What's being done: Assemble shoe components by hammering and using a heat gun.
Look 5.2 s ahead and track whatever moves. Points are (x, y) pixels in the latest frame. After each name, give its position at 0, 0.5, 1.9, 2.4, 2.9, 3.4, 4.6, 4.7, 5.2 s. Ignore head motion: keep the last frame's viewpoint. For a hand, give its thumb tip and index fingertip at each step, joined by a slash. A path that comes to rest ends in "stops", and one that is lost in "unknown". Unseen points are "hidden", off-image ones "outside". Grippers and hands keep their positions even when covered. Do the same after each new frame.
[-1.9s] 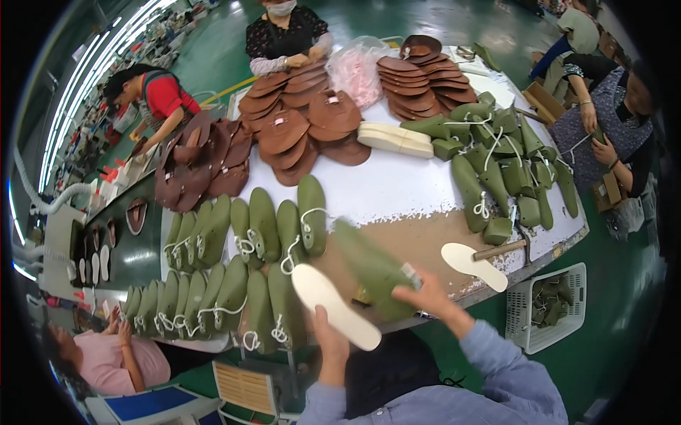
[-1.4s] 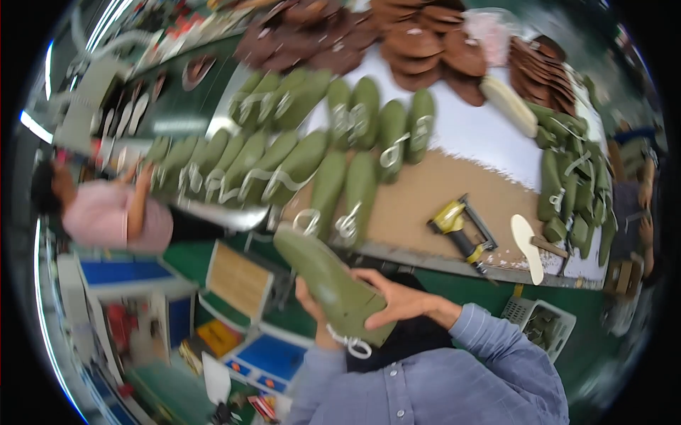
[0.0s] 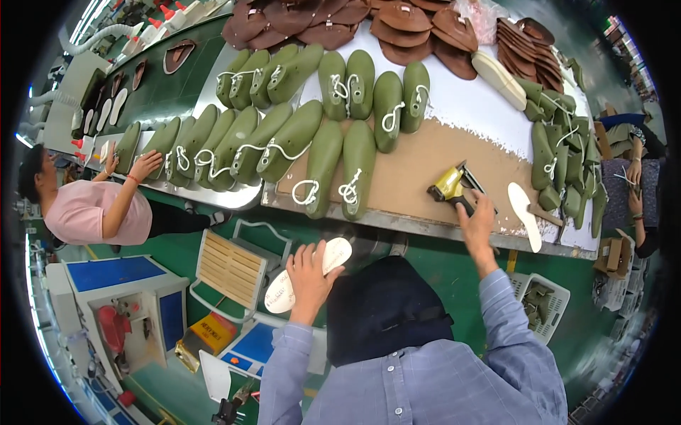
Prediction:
green shoe last: hidden hidden hidden hidden hidden (409, 142) (431, 136) stops
green shoe last: (543, 156) (543, 156) (543, 156) (543, 156) (543, 156) (543, 156) (488, 165) (482, 177) (479, 204)
white insole: (525, 216) (525, 216) (525, 216) (525, 216) (525, 216) (525, 216) (525, 216) (525, 216) (493, 212)
yellow and black staple gun: (455, 189) (453, 194) (317, 303) (315, 313) (438, 193) (439, 200) hidden hidden (441, 201)
left hand: (341, 269)/(322, 242) (334, 275)/(317, 249) (310, 306)/(284, 280) (310, 305)/(278, 286) (343, 268)/(332, 234) (419, 156)/(378, 130) (446, 173)/(438, 173) (451, 175)/(450, 184) (436, 224)/(432, 204)
right hand: (461, 206)/(475, 191) (454, 212)/(461, 189) (329, 322)/(330, 292) (330, 331)/(328, 299) (437, 211)/(441, 187) (459, 226)/(470, 207) (477, 208)/(479, 186) (500, 225)/(501, 219) (491, 244)/(499, 246)

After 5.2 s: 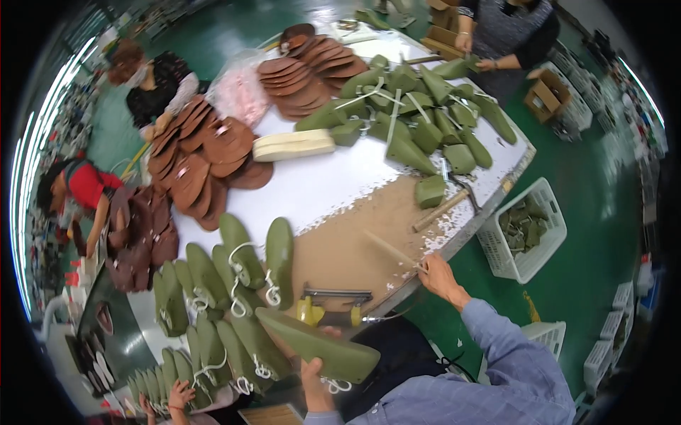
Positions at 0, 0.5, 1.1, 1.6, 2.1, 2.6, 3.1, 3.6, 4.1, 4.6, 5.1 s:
green shoe last: (319, 346) (303, 398) hidden hidden hidden hidden hidden hidden hidden hidden hidden
white insole: (394, 251) (295, 385) (296, 415) (300, 414) hidden hidden hidden hidden hidden hidden (296, 411)
left hand: (318, 360)/(317, 329) (312, 405)/(307, 385) (285, 424)/(279, 421) outside/(286, 423) unknown
right hand: (416, 274)/(426, 266) (342, 417)/(309, 387) (310, 392)/(287, 395) (312, 392)/(290, 396) (320, 400)/(295, 401) (319, 400)/(294, 400) (314, 399)/(294, 398) (307, 394)/(289, 395) (303, 393)/(285, 396) (306, 389)/(289, 390) (330, 346)/(321, 333)

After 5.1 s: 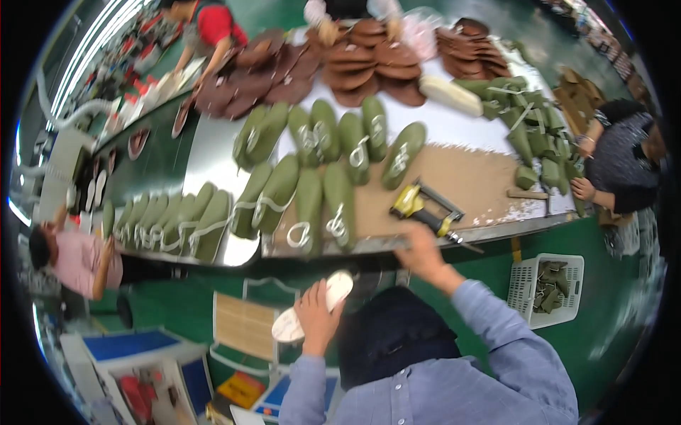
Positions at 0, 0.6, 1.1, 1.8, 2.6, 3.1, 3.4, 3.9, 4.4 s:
green shoe last: hidden hidden hidden hidden (301, 306) (309, 299) (352, 282) (437, 241) (424, 162)
white insole: (312, 306) (313, 315) (314, 313) (316, 314) (320, 309) (324, 307) (320, 311) (400, 236) hidden
yellow and black staple gun: (426, 210) (412, 205) (379, 297) (355, 312) (318, 346) (403, 261) (462, 200) (466, 205) (466, 205)
left hand: (343, 302)/(323, 281) (341, 307)/(320, 287) (343, 305)/(323, 285) (345, 306)/(325, 285) (318, 338)/(287, 320) (332, 327)/(306, 302) (344, 305)/(327, 279) (451, 283)/(454, 255) (408, 266)/(393, 244)
right hand: (397, 250)/(399, 231) (423, 230)/(421, 203) (391, 303)/(382, 293) (367, 328)/(367, 302) (335, 357)/(330, 331) (412, 276)/(416, 248) (459, 217)/(468, 198) (462, 224)/(429, 240) (422, 172)/(428, 166)

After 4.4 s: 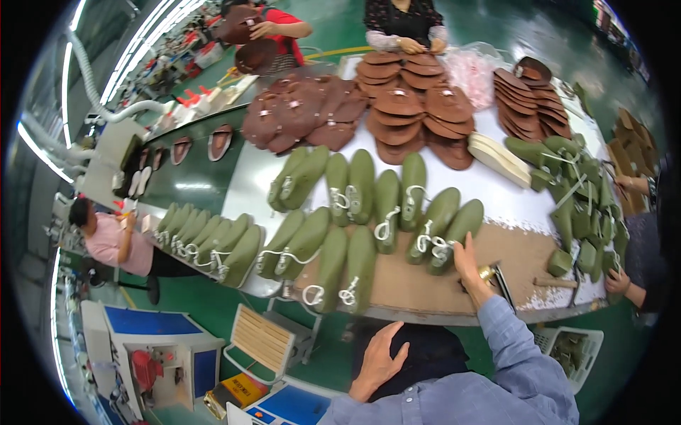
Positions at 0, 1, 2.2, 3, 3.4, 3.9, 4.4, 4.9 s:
green shoe last: (458, 234) (451, 218) stops
tied pair of green lasts: (298, 177) (288, 176) (230, 187) stops
tied pair of green lasts: (350, 187) (350, 187) (340, 167) (258, 184) stops
tied pair of green lasts: (293, 243) (293, 243) (293, 243) (298, 241) (295, 244) (278, 257) (273, 259) (273, 259)
tied pair of green lasts: (399, 202) (399, 202) (399, 202) (399, 202) (399, 204) (393, 209) (375, 208) (315, 185)
left hand: (406, 344)/(398, 323) (290, 198)/(276, 190) (333, 188)/(319, 176) (290, 262)/(277, 250) (298, 276)/(285, 267) (280, 291)/(263, 279) (364, 319)/(346, 285) (367, 315)/(347, 284)
right hand: (454, 242)/(464, 232) (440, 246)/(462, 232) (432, 244)/(453, 231) (414, 231)/(434, 213) (391, 240)/(407, 217) (406, 214)/(421, 199) (381, 245)/(386, 222) (311, 212)/(319, 192)

